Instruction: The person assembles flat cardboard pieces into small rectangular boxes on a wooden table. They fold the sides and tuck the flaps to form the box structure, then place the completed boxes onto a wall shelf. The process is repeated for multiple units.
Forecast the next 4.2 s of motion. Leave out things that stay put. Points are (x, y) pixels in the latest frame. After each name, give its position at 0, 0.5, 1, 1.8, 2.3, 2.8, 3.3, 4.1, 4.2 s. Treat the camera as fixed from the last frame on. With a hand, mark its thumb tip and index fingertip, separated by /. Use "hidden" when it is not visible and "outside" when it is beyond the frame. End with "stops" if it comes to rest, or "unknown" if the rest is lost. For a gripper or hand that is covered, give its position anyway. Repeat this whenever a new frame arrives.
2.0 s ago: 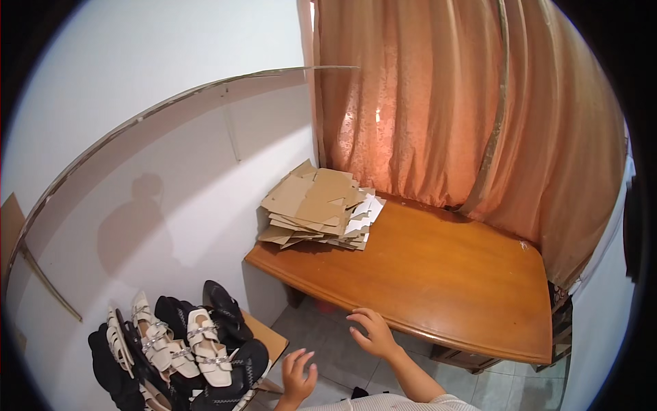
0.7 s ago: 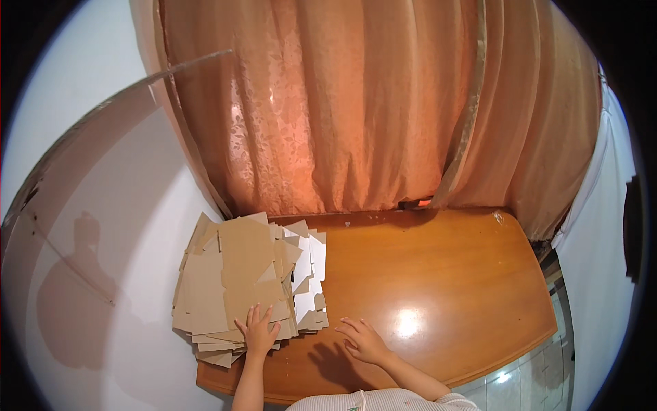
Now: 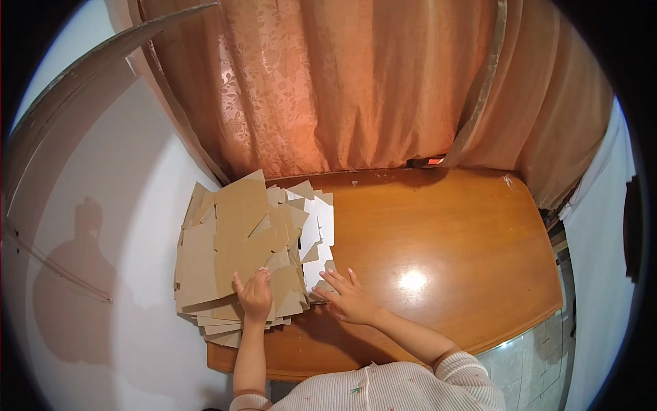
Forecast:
brown cardboard box: (243, 234) (302, 260) (410, 302) (448, 292) (430, 314) (431, 307) (428, 303) stops
left hand: (265, 277)/(265, 275) (253, 312)/(247, 321) (328, 301)/(316, 298) (386, 296)/(396, 292) (383, 325)/(389, 312) (376, 320)/(378, 306) (382, 316)/(369, 300) (374, 310)/(357, 297) (372, 308)/(358, 297)
right hand: (332, 305)/(317, 288) (367, 287)/(376, 260) (491, 278)/(486, 271) (521, 272)/(514, 271) (470, 305)/(475, 280) (490, 294)/(495, 265) (492, 290)/(488, 286) (495, 290)/(490, 298) (494, 290)/(488, 301)

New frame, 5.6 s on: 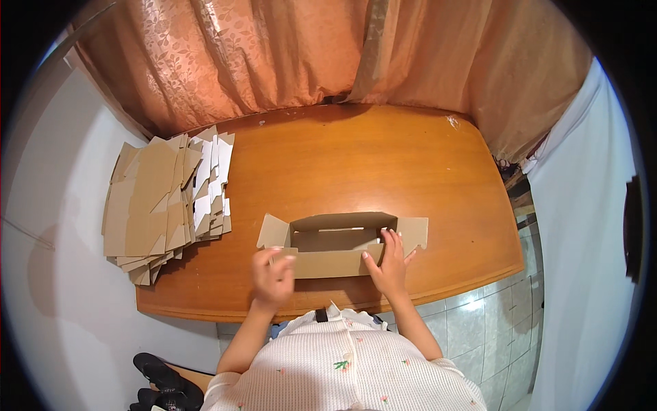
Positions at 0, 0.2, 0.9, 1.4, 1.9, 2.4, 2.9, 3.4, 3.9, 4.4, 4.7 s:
brown cardboard box: (337, 247) (340, 245) (324, 243) stops
left hand: (287, 263)/(287, 253) (322, 246)/(327, 221) (291, 213)/(290, 201) (306, 257)/(300, 234) (314, 261)/(310, 246) (309, 258)/(306, 248) stops
right hand: (365, 254)/(384, 234) (367, 257)/(383, 243) (368, 261)/(380, 248) (362, 261)/(368, 245) (359, 263)/(362, 248) (360, 261)/(364, 243) (399, 241)/(393, 223) (366, 234)/(366, 218) (355, 229)/(353, 213) (349, 248)/(353, 221) (347, 249)/(353, 221)

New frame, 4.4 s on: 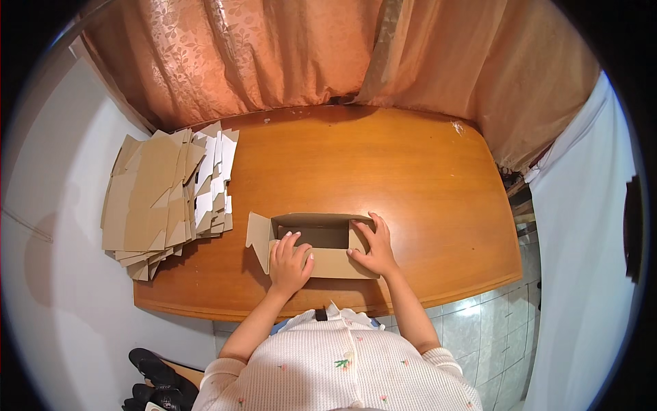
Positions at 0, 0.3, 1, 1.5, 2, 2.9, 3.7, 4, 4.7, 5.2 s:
left hand: (310, 256)/(307, 248) (309, 256)/(307, 248) (308, 257)/(306, 249) (308, 255)/(306, 247) (304, 253)/(294, 238) (279, 251)/(258, 231) (295, 256)/(288, 234) (296, 255)/(287, 234) (283, 244)/(269, 223) (293, 235)/(276, 211)
right hand: (351, 251)/(356, 224) (349, 252)/(356, 224) (350, 245)/(360, 221) (364, 237)/(372, 218) (362, 238)/(363, 227) (352, 242)/(363, 216) (352, 245)/(364, 216) unknown

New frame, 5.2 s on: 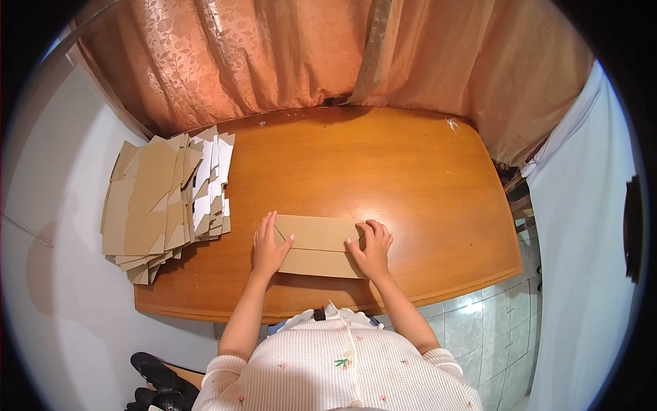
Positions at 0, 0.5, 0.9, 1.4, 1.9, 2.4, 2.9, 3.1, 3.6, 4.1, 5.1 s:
brown cardboard box: (319, 246) (320, 246) (320, 246) (323, 248) (330, 210) (330, 234) (331, 234) (332, 232) (336, 233) (337, 237) (335, 226)
left hand: (291, 235)/(274, 212) (295, 237)/(271, 212) (295, 238)/(271, 212) (282, 224)/(274, 220) (276, 227)/(270, 212) (278, 277)/(266, 258) (288, 274)/(279, 254) (282, 271)/(282, 255) (278, 270)/(282, 252) (275, 267)/(280, 252) (272, 256)/(278, 241)
right hand: (348, 243)/(359, 226) (343, 247)/(364, 218) (344, 247)/(363, 219) (362, 233)/(381, 221) (384, 231)/(390, 225) (383, 268)/(387, 259) (372, 274)/(375, 254) (373, 272)/(371, 256) (313, 272)/(301, 258) (307, 279)/(296, 260) (301, 269)/(291, 250)

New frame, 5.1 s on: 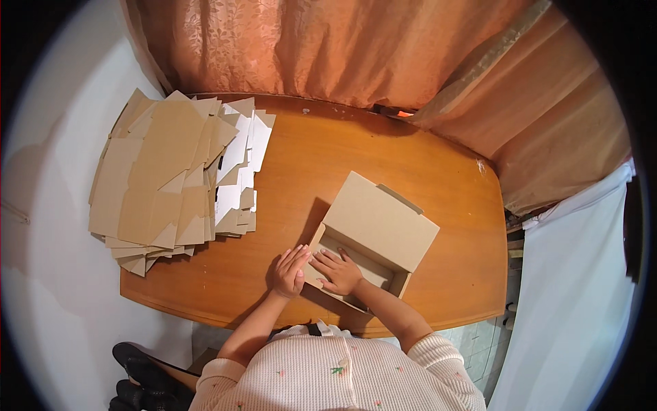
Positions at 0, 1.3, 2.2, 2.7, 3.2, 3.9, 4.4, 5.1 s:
brown cardboard box: (368, 248) (354, 255) (328, 255) (330, 254) (330, 254) (320, 249) (322, 250) (329, 274)
left hand: (301, 269)/(307, 253) (288, 285)/(295, 271) (342, 301)/(356, 290) (353, 300)/(361, 285) (357, 300)/(360, 284) (283, 247)/(263, 222) (275, 236)/(252, 211) (289, 289)/(259, 250)
right hand: (320, 281)/(312, 259) (361, 291)/(362, 271) (383, 292)/(383, 276) (384, 291)/(384, 275) (381, 293)/(383, 276) (371, 283)/(375, 264) (370, 279)/(376, 263) (371, 287)/(405, 271)

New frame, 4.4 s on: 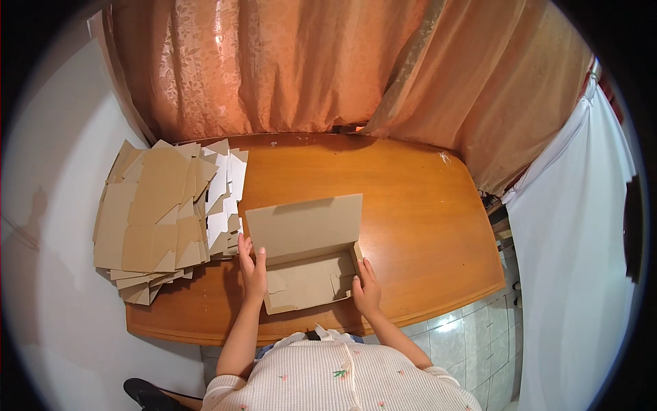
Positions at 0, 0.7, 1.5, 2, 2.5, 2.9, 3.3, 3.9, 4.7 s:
brown cardboard box: (307, 257) (316, 275) (314, 267) (312, 267) (312, 266) (311, 266) (311, 266) (306, 264) (315, 268)
left hand: (262, 250)/(239, 233) (281, 290)/(249, 261) (296, 302)/(266, 282) (294, 295)/(267, 283) (291, 297)/(267, 284) (286, 301)/(280, 288) (287, 299)/(280, 287) (291, 300)/(280, 285) (301, 287)/(275, 261)
right hand: (358, 277)/(360, 261) (360, 282)/(388, 261) (342, 290)/(374, 262) (342, 286)/(370, 267) (342, 286)/(367, 268) (346, 290)/(348, 276) (331, 295)/(329, 279) (318, 278)/(316, 229) (333, 258)/(349, 258)

